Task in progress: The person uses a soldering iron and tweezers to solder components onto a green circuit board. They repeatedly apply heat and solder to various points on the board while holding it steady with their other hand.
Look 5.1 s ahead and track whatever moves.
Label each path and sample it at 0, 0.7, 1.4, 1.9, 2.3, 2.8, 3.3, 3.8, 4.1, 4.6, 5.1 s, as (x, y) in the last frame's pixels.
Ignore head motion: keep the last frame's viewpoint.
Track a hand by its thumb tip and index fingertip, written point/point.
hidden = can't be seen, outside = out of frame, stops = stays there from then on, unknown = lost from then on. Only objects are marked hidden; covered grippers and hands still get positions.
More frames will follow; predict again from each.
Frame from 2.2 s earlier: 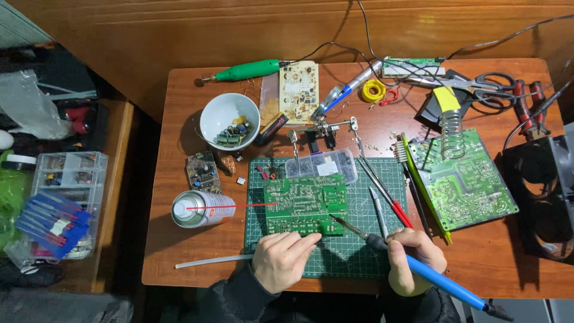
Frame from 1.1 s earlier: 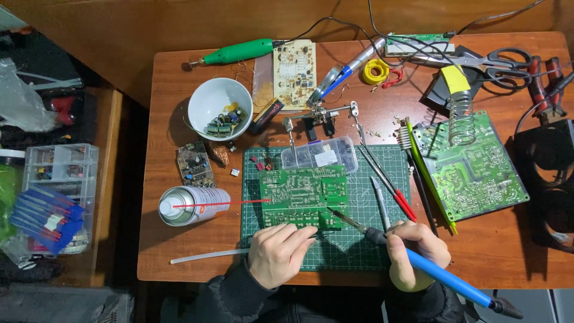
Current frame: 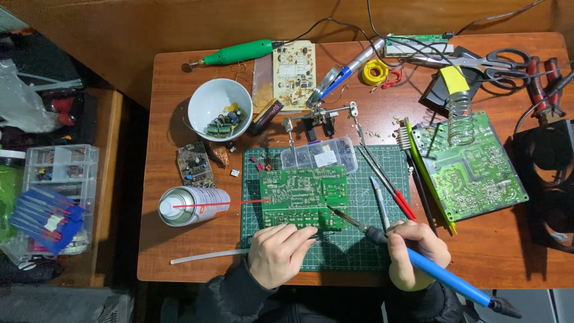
right hand: (394, 235)/(392, 239) (389, 234)/(388, 240) (386, 234)/(386, 243) (387, 233)/(386, 241) (385, 233)/(388, 243) (386, 233)/(388, 243) (380, 232)/(382, 242) (385, 234)/(389, 246) stops

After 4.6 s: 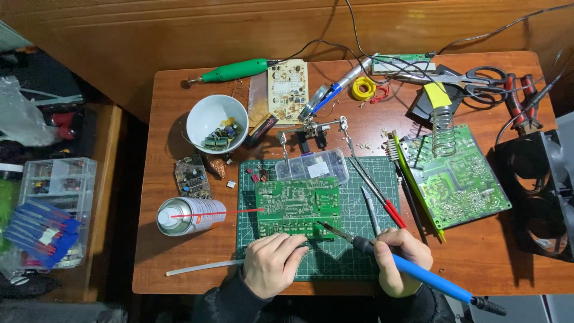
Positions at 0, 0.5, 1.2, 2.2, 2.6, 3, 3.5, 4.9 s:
black tweezers: (306, 242) (306, 242) (305, 244) (290, 231) (290, 230) (289, 230) (289, 230) (281, 247)
left hand: (306, 246)/(304, 240) (306, 246)/(304, 240) (305, 247)/(304, 240) (285, 234)/(288, 228) (286, 236)/(288, 228) (284, 236)/(287, 229) (285, 237)/(288, 229) (294, 233)/(279, 244)
right hand: (379, 243)/(380, 252) (378, 241)/(378, 250) (388, 248)/(383, 253) (385, 245)/(384, 258) (380, 248)/(373, 235) (379, 245)/(391, 262) (376, 243)/(383, 259) (367, 245)/(383, 236)

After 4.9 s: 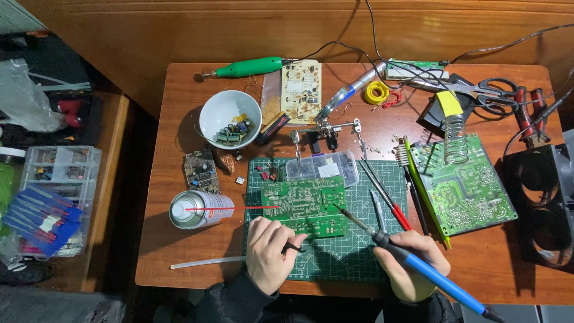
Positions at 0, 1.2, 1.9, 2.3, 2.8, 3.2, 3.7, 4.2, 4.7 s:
blue soldering iron: (413, 261) (407, 273) (405, 272) (405, 273) (408, 274) (409, 274) (410, 273) (416, 274) (415, 278)
black tweezers: (290, 246) (290, 260) (290, 260) (290, 261) (289, 261) (289, 260) (292, 254) stops
left hand: (304, 233)/(289, 243) (308, 235)/(283, 254) stops
right hand: (377, 248)/(394, 239) (379, 247)/(387, 256) (377, 246)/(385, 256) (376, 247)/(387, 256) (383, 247)/(392, 261) (382, 246)/(389, 258) (383, 247)/(388, 256) (398, 251)/(403, 260) (395, 256)/(402, 265)

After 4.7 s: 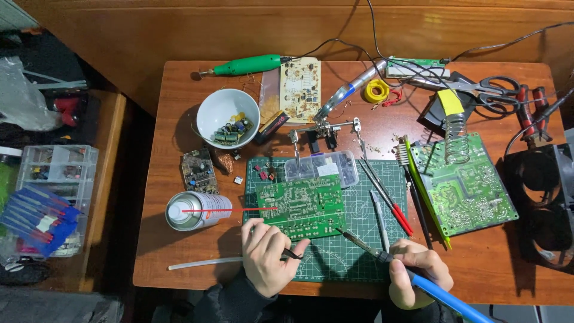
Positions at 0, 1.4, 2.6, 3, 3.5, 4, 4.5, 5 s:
blue soldering iron: (415, 280) (415, 283) (420, 280) (420, 280) (419, 278) (418, 259) (419, 243) (414, 250)
black tweezers: (288, 253) (318, 256) (329, 246) (329, 246) (327, 247) (305, 239) (286, 215) (284, 208)
left hand: (309, 240)/(284, 253) (331, 255)/(335, 240) (329, 245)/(321, 254) (327, 243)/(319, 255) (329, 244)/(315, 260) (310, 239)/(307, 239) (287, 220)/(285, 219) (283, 211)/(284, 208)
right hand: (395, 258)/(402, 267) (391, 260)/(394, 265) (399, 258)/(404, 264) (399, 257)/(403, 264) (399, 255)/(401, 259) (391, 233)/(390, 236) (396, 217)/(395, 218) (396, 228)/(396, 229)

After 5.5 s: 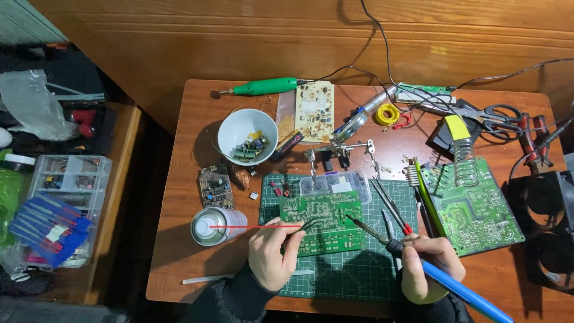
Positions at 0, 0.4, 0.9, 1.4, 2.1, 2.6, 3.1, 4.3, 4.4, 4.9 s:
blue soldering iron: (428, 270) (419, 277) (414, 280) (409, 280) (403, 277) (403, 278) (408, 279) (414, 281) stops
left hand: (302, 234)/(301, 229) (298, 230)/(297, 229) (295, 232)/(292, 230) (302, 237)/(301, 228) (304, 237)/(304, 229) (305, 237)/(305, 229) (306, 237)/(305, 228) (310, 238)/(310, 229) stops
right hand: (411, 246)/(410, 247) (400, 255)/(403, 262) (394, 256)/(397, 265) (383, 252)/(386, 262) (377, 249)/(383, 261) (378, 250)/(383, 261) (384, 250)/(388, 263) (395, 254)/(399, 264) stops

